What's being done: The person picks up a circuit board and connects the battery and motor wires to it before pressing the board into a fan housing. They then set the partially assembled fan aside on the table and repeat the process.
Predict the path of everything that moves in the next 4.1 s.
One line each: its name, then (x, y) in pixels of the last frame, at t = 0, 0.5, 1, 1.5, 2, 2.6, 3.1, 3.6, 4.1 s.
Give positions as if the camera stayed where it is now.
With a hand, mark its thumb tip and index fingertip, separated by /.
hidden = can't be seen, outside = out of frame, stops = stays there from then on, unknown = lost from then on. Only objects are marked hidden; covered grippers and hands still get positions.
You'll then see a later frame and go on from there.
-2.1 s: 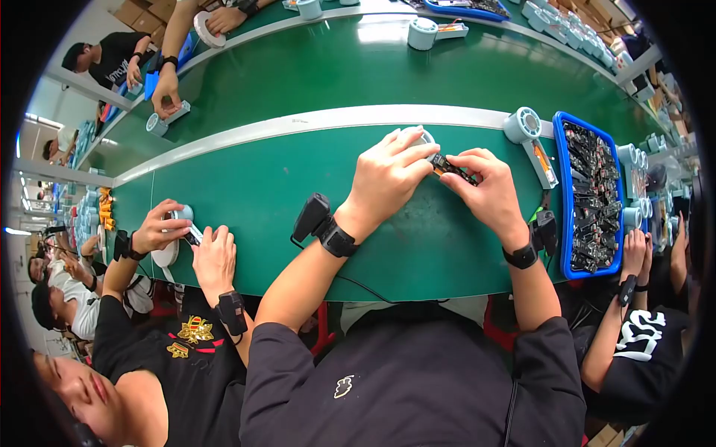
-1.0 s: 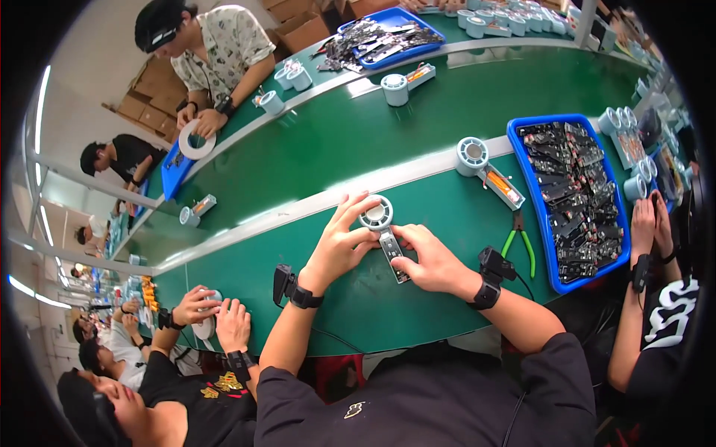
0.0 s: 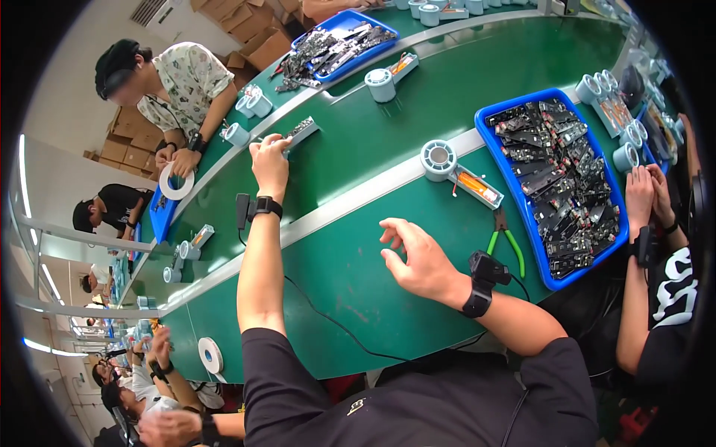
light blue fan housing: (284, 141) (333, 124) stops
black circuit board: (300, 130) (258, 158) stops
light blue fan housing: (456, 172) (451, 169) (368, 261) (364, 266) (369, 260) (369, 260) (369, 260) (372, 255) (368, 251)
light blue fan housing: (195, 244) (195, 244) (195, 244) (195, 244) (240, 207) (414, 175) (462, 156) stops
left hand: (290, 149)/(300, 140) (345, 212)/(332, 191) (368, 248)/(354, 217) (368, 251)/(350, 220) (245, 208)/(218, 198) (402, 177)/(415, 165) (384, 178)/(382, 149) (373, 239)/(370, 205) (311, 245)/(327, 234)
right hand: (388, 252)/(385, 224) (462, 176)/(461, 149) (365, 207)/(382, 191) (398, 84)/(401, 67) (401, 219)/(400, 204) (542, 111)/(539, 107) (535, 108)/(543, 104) (516, 76)/(524, 73) (325, 264)/(324, 255)

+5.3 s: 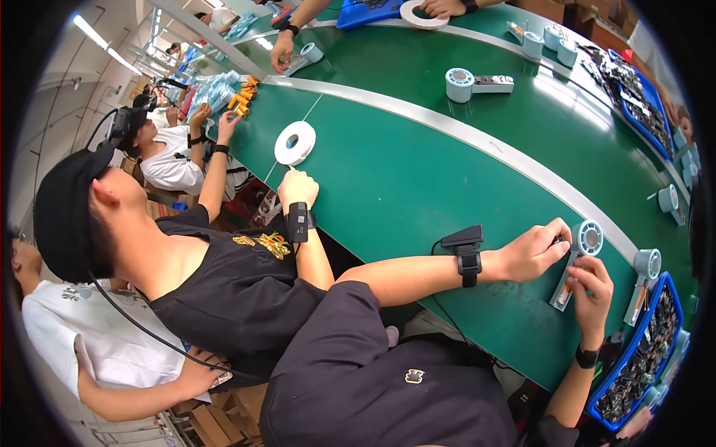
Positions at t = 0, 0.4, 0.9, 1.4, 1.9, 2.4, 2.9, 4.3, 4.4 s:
black circuit board: (558, 240) (564, 253) (565, 256) (562, 261) (560, 265) (557, 269) (553, 272) (584, 294) (584, 291)
left hand: (565, 248)/(564, 243) (561, 264)/(576, 243) (565, 261)/(577, 243) (574, 277)/(581, 262) (566, 286)/(569, 274) (556, 283)/(564, 270) (554, 287)/(571, 265) (575, 302)/(593, 288) (577, 297)/(594, 284)
right hand: (570, 279)/(571, 269) (572, 265)/(574, 262) (572, 263)/(573, 257) (582, 274)/(584, 273) (574, 275)/(579, 276) (573, 280)/(579, 277) (577, 272)/(579, 273) (588, 295)/(592, 288) (589, 295)/(593, 288)

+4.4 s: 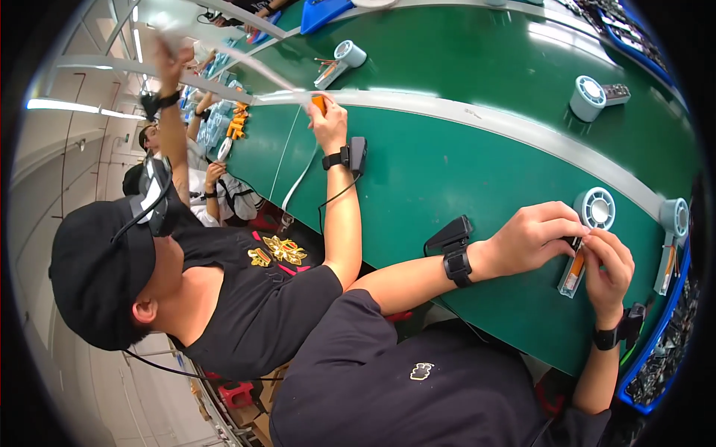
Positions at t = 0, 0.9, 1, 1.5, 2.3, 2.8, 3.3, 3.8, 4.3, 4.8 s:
black circuit board: (575, 242) (564, 224) (559, 221) (550, 220) (535, 218) (538, 218) hidden hidden hidden hidden
left hand: (569, 251)/(583, 232) (565, 233)/(571, 218) (562, 228)/(568, 209) (544, 238)/(556, 223) (528, 229)/(543, 208) (529, 226)/(547, 208) (533, 230)/(546, 224) (542, 229)/(549, 230) (526, 225)/(529, 223) (507, 232)/(512, 221)
right hand: (587, 246)/(588, 237) (580, 233)/(586, 237) (583, 240)/(591, 248) (565, 224)/(565, 215) (551, 225)/(549, 217) (550, 224)/(556, 209) (554, 232)/(561, 206) (561, 232)/(564, 211) (542, 229)/(553, 199) (528, 227)/(540, 198)

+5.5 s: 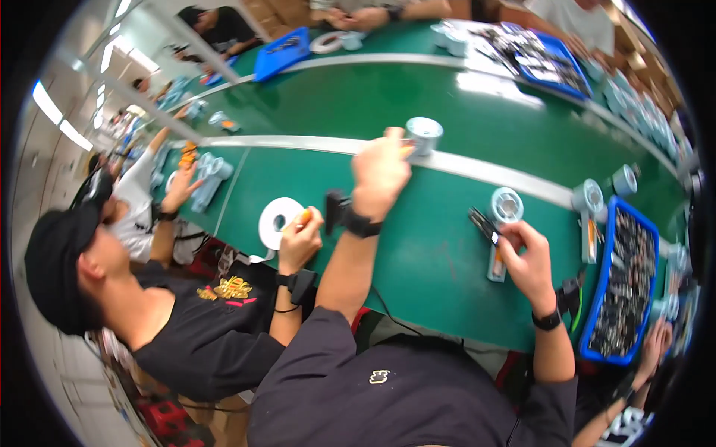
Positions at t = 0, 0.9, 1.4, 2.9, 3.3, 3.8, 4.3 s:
black circuit board: (484, 226) (474, 218) (457, 207) hidden (516, 228) (488, 217) (492, 219)
light blue fan housing: (412, 140) (403, 191) stops
left hand: (399, 160)/(395, 136) (499, 239)/(508, 223) (489, 233)/(500, 223) (517, 236)/(538, 220) (524, 232)/(523, 226) (508, 226)/(512, 221) (501, 226)/(509, 222)
right hand: (502, 241)/(502, 236) (504, 236)/(509, 218) (505, 240)/(506, 217) (522, 255)/(526, 244) (537, 237)/(541, 230) (523, 233)/(520, 217) (520, 235)/(526, 219)

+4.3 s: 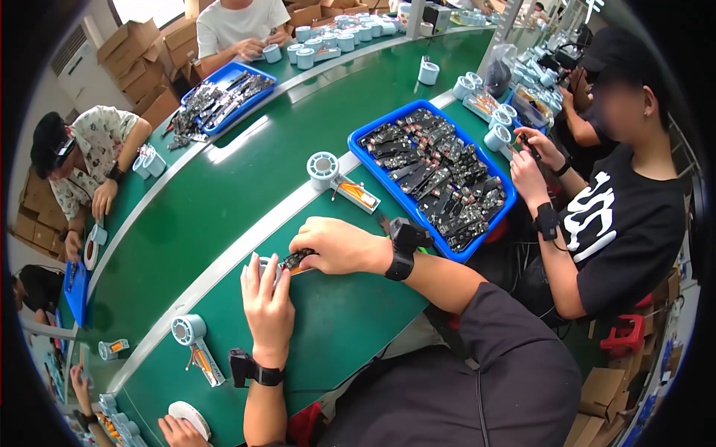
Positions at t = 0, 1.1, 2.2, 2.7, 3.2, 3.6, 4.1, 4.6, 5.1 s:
light blue fan housing: (284, 267) (198, 211) (235, 183) stops
black circuit board: (296, 258) (215, 192) (248, 159) stops
light blue fan housing: (196, 344) (196, 344) (271, 295) (271, 293) (280, 287) (283, 289) (264, 283) stops
black circuit board: hidden hidden hidden hidden hidden hidden (269, 240) (226, 300) (239, 312)
left hand: (281, 282)/(283, 271) (201, 232)/(203, 225) (298, 274)/(259, 252) (295, 275)/(257, 254) (289, 283)/(257, 254) (290, 283)/(258, 253) (264, 289)/(246, 272) (236, 308)/(218, 295) (233, 313)/(217, 298)
right hand: (303, 268)/(295, 251) (309, 225)/(302, 212) unknown

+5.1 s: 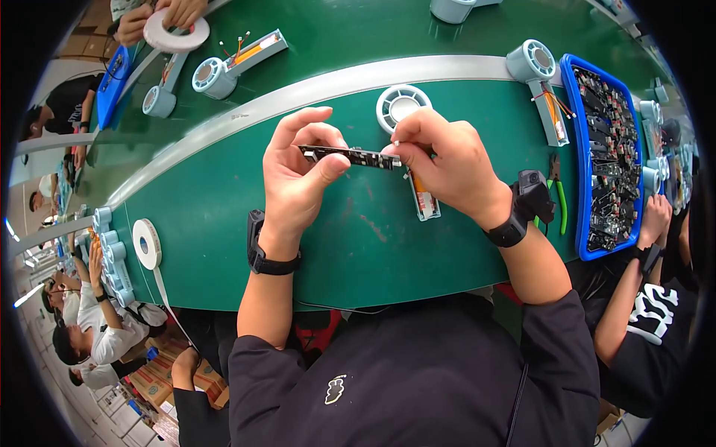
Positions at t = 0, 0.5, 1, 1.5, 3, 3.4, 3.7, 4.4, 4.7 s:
black circuit board: (350, 158) (345, 148) (353, 159) (355, 156) (354, 151) (361, 162) (364, 163) (384, 151) (387, 157)
left hand: (344, 156)/(327, 123) (358, 155)/(361, 119) (364, 163)/(361, 146) (364, 165)/(360, 141) (380, 153)/(372, 127) (385, 159)/(381, 129) (386, 162)/(387, 129) (389, 164)/(392, 130) (391, 169)/(391, 134)
right hand: (390, 150)/(388, 139) (390, 151)/(379, 142) (386, 159)/(384, 152) (384, 162)/(392, 158) (445, 180)/(431, 173) (447, 170)/(424, 172) (446, 171)/(425, 172) (406, 148)/(398, 140) (403, 156)/(393, 143)

